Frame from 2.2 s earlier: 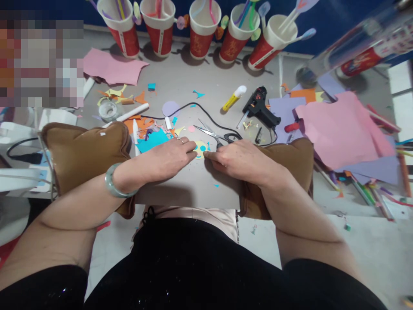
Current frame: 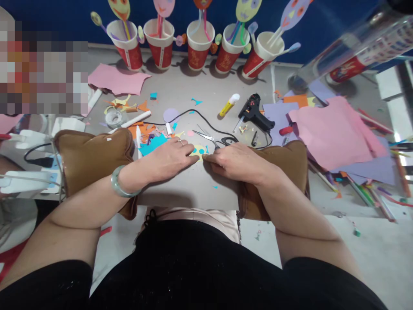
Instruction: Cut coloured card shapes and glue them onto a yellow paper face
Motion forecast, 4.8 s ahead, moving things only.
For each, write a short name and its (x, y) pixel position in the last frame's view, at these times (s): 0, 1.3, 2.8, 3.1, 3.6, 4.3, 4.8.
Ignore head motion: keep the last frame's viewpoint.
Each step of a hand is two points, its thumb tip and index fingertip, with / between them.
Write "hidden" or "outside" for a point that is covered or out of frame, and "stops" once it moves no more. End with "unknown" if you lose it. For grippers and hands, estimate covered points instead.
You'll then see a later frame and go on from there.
left hand: (186, 157)/(192, 158) (186, 158)/(196, 157) (182, 157)/(182, 160) stops
right hand: (214, 161)/(207, 159) (214, 161)/(207, 160) (217, 148)/(208, 142) (213, 149)/(202, 143) (215, 149)/(209, 146) (211, 152)/(199, 145) (212, 150)/(208, 148)

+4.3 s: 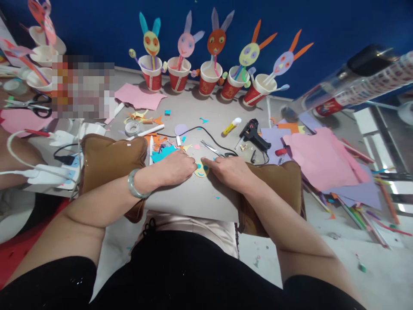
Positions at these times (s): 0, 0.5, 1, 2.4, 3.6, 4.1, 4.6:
turquoise card piece: (162, 153) (162, 153) (162, 153) (162, 153) (164, 160) (153, 129) (147, 137)
left hand: (190, 168)/(188, 170) (190, 168)/(187, 171) (189, 169)/(187, 172) (189, 169)/(188, 171) (160, 156)/(155, 151) (143, 130)/(146, 123) (139, 135)/(144, 129)
right hand: (214, 164)/(204, 158) (216, 163)/(211, 161) (216, 162)/(213, 162) (214, 163)/(209, 161) (207, 165)/(202, 163) (207, 162)/(201, 160) (212, 161)/(206, 157)

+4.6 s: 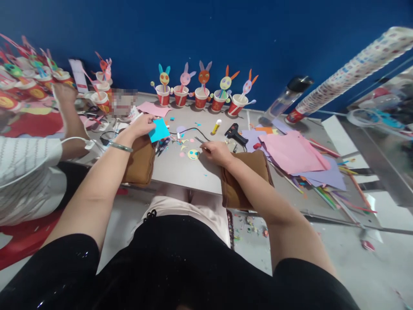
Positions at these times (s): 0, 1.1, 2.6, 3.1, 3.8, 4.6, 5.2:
turquoise card piece: (159, 130) (165, 136) (167, 153) stops
large pink card sheet: (295, 152) (295, 152) (295, 152) (295, 152) (295, 152) (300, 149) (219, 154)
left hand: (154, 128)/(157, 126) (163, 131)/(168, 132) unknown
right hand: (203, 149)/(200, 148) (202, 160)/(194, 159) (201, 161)/(194, 160) (202, 159)/(198, 159) (204, 159)/(200, 157) (290, 158)/(288, 161) (233, 175)/(225, 172)

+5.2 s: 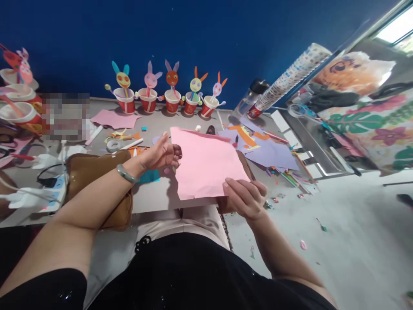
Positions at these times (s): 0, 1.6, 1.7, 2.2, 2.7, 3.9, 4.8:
large pink card sheet: (206, 164) (193, 209) (196, 200) (192, 188) (181, 191) (199, 152) (199, 148)
black-handled scissors: hidden (194, 155) (194, 156) (195, 154) (195, 154) (211, 178) (190, 171)
left hand: (177, 131)/(182, 153) (177, 179)/(173, 177) (179, 173)/(175, 171) (170, 166)/(176, 161) (176, 170)/(172, 164) (176, 140)/(176, 140) (175, 143)/(176, 140)
right hand: (229, 188)/(222, 188) (204, 160)/(203, 164) (203, 158)/(205, 159) (200, 160)/(204, 159) (201, 157)/(203, 154) (210, 200)/(207, 196) (185, 177)/(192, 184)

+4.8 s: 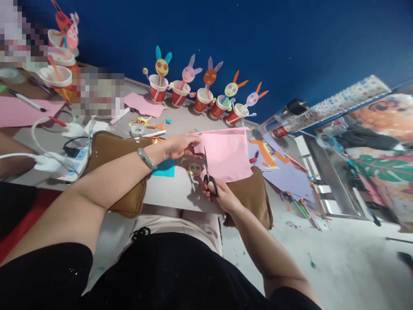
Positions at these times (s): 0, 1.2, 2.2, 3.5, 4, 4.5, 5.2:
large pink card sheet: (226, 155) (221, 154) (221, 154) (219, 161) (246, 161) (277, 161) (277, 161)
black-handled scissors: (208, 175) (208, 168) (205, 162) (241, 152) (242, 152) (244, 152) (221, 142)
small pink card piece: hidden hidden hidden (194, 148) (194, 139) (189, 128) (181, 118)
yellow glue stick: (220, 138) (220, 138) (220, 138) (220, 138) (220, 138) (220, 138) (211, 140)
left hand: (201, 144)/(203, 140) (202, 156)/(201, 149) (201, 159)/(201, 152) (200, 165)/(203, 155) (202, 149)/(201, 148) (193, 131)/(193, 132) (187, 121)/(186, 121)
right hand: (206, 181)/(207, 189) (207, 175)/(209, 184) (204, 169)/(206, 176) (237, 158)/(246, 160) unknown

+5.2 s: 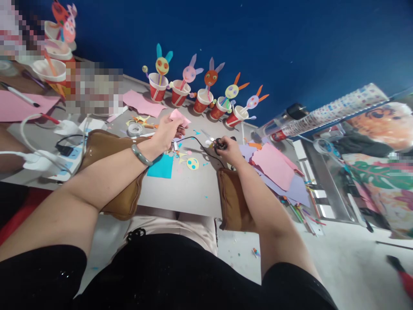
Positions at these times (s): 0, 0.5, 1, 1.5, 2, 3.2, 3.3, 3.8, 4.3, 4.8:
yellow paper face: (192, 164) (192, 164) (196, 163) (192, 169) (186, 170) (190, 171) stops
black-handled scissors: (219, 144) (221, 142) (202, 178) (192, 194) (187, 192) (193, 193) (193, 193) (224, 148) (211, 144) (212, 143)
small pink card piece: (180, 119) (192, 152) (184, 162) (186, 158) (187, 154) (185, 160) (185, 160) (189, 150) (181, 160) (181, 157)
yellow glue stick: (210, 142) (212, 145) (215, 149) (215, 149) (215, 149) (215, 149) (215, 149) (215, 149) (215, 149) hidden
left hand: (185, 122)/(184, 122) (188, 158)/(188, 159) (179, 164)/(179, 165) unknown
right hand: (211, 149)/(220, 147) (209, 149)/(219, 148) (198, 183)/(195, 164) (187, 205)/(188, 188) (192, 200)/(186, 180) (194, 200)/(195, 193) (193, 201)/(193, 193) (210, 154)/(211, 157) (200, 151)/(209, 154) (201, 150)/(212, 154)

